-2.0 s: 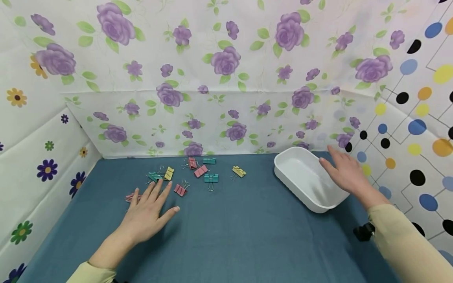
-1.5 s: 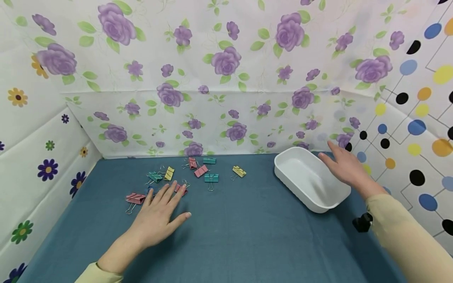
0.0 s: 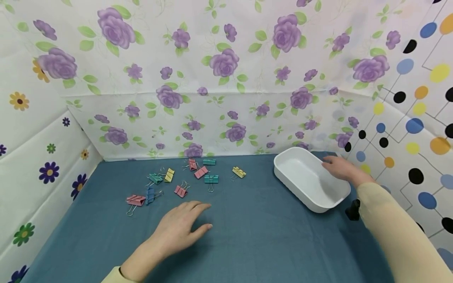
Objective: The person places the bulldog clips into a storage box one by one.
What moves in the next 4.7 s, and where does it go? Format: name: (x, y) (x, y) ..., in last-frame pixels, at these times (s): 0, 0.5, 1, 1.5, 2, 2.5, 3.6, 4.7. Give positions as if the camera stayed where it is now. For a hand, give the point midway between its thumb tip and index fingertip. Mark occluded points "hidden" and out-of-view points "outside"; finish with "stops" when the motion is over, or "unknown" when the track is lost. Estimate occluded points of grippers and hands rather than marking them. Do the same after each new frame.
white plastic storage box: (311, 180) (312, 180) (308, 184) (299, 189) (291, 193) (287, 197) (285, 200) (285, 200)
left hand: (210, 214) (207, 212) (205, 215) (201, 211) (200, 211) (200, 212) (196, 206) (150, 172)
right hand: (318, 160) (318, 163) (318, 169) (312, 179) (306, 187) (302, 190) (297, 187) (298, 187)

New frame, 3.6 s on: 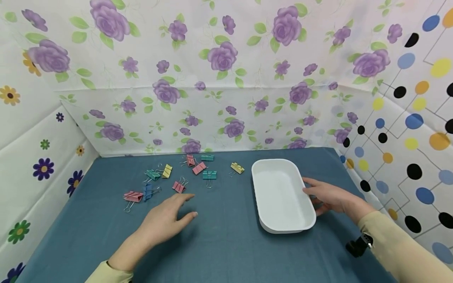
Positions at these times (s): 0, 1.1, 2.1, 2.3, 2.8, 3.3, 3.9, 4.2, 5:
left hand: (195, 203) (147, 169) (142, 186) (144, 188) (145, 189) (145, 189) (145, 189) (145, 189) (144, 185)

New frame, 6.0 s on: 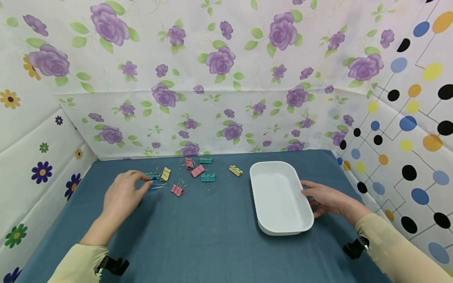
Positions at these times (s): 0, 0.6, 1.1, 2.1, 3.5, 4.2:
large blue bulldog clip: (150, 183) (163, 179) (177, 179) (188, 180) (218, 179) (236, 179)
left hand: (150, 182) (161, 180) (173, 181) (185, 181) (215, 178) (232, 179)

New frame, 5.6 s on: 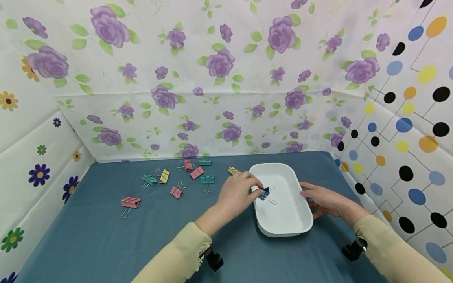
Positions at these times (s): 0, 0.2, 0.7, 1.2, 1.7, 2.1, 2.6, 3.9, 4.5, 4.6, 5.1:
large blue bulldog clip: (264, 193) (266, 196) (291, 223) stops
left hand: (259, 190) (260, 192) (262, 192) (257, 189) (252, 185) (246, 182) (237, 178) (215, 179) (204, 179) (203, 178) (195, 179)

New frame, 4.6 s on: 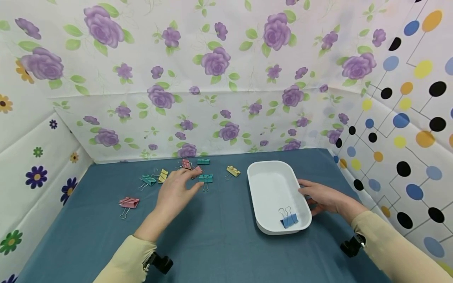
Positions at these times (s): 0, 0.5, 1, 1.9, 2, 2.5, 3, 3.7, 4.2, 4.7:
left hand: (201, 178) (193, 178) (189, 178) (173, 179) (173, 179) (172, 182) (176, 182) stops

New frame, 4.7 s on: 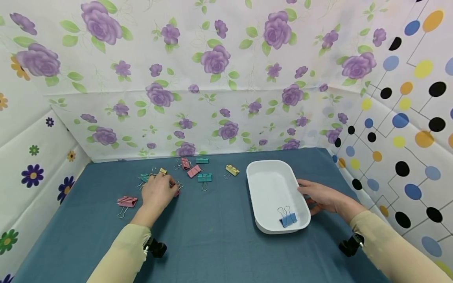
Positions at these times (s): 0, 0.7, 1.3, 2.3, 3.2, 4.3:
small pink bulldog clip: (176, 192) (173, 190) (174, 190) (178, 185) (181, 182) (190, 178)
left hand: (174, 185) (169, 186) (170, 185) (174, 182) (178, 179) (187, 175)

